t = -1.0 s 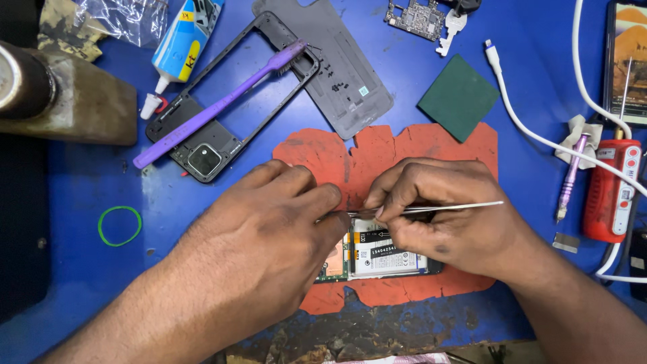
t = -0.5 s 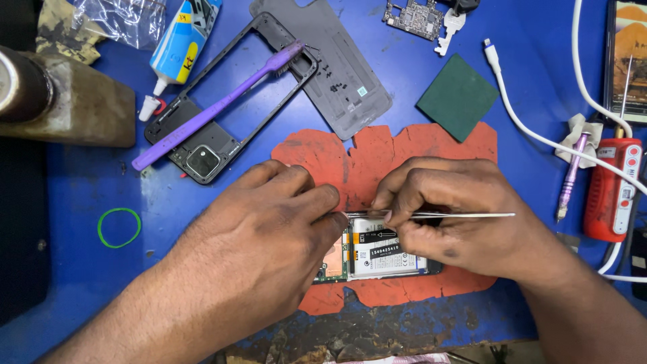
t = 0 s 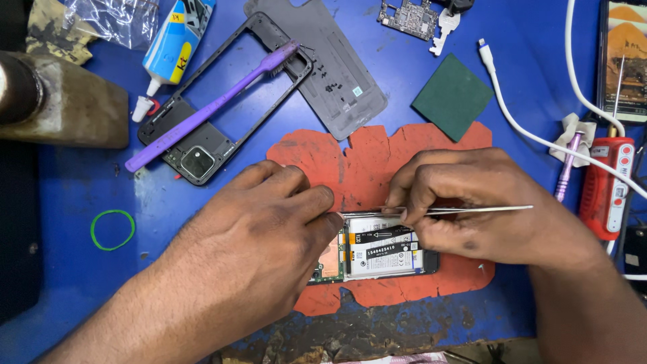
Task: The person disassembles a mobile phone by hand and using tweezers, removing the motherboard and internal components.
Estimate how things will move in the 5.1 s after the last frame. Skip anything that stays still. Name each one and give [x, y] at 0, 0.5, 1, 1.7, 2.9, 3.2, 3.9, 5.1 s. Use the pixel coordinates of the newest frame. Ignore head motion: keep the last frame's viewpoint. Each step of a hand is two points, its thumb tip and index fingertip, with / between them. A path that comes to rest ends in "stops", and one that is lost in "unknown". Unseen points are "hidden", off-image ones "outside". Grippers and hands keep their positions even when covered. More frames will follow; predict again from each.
metal tweezers: [457, 210] [493, 208] [502, 199] [505, 186] [477, 221] [479, 219] [493, 211] [555, 182]
right hand: [417, 237]/[425, 222] [457, 235]/[460, 224] [472, 229]/[469, 217] [481, 217]/[476, 209] [429, 229]/[436, 223] [428, 227]/[435, 222] [444, 224]/[453, 218] [496, 197]/[486, 190]

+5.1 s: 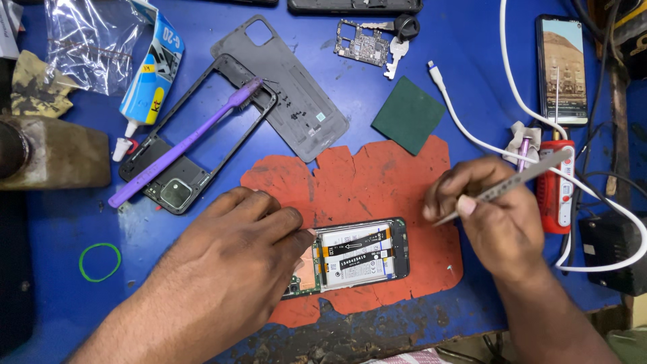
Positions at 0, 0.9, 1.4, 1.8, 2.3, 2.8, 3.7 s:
metal tweezers: [502, 187] [441, 251] [499, 200] [468, 203] [462, 206] [462, 204] [499, 198]
right hand: [454, 204]/[445, 198] [418, 249]/[402, 224] [480, 202]/[446, 205] [425, 221]/[425, 205] [418, 225]/[419, 210] [417, 223]/[419, 209] [441, 210]/[451, 205]

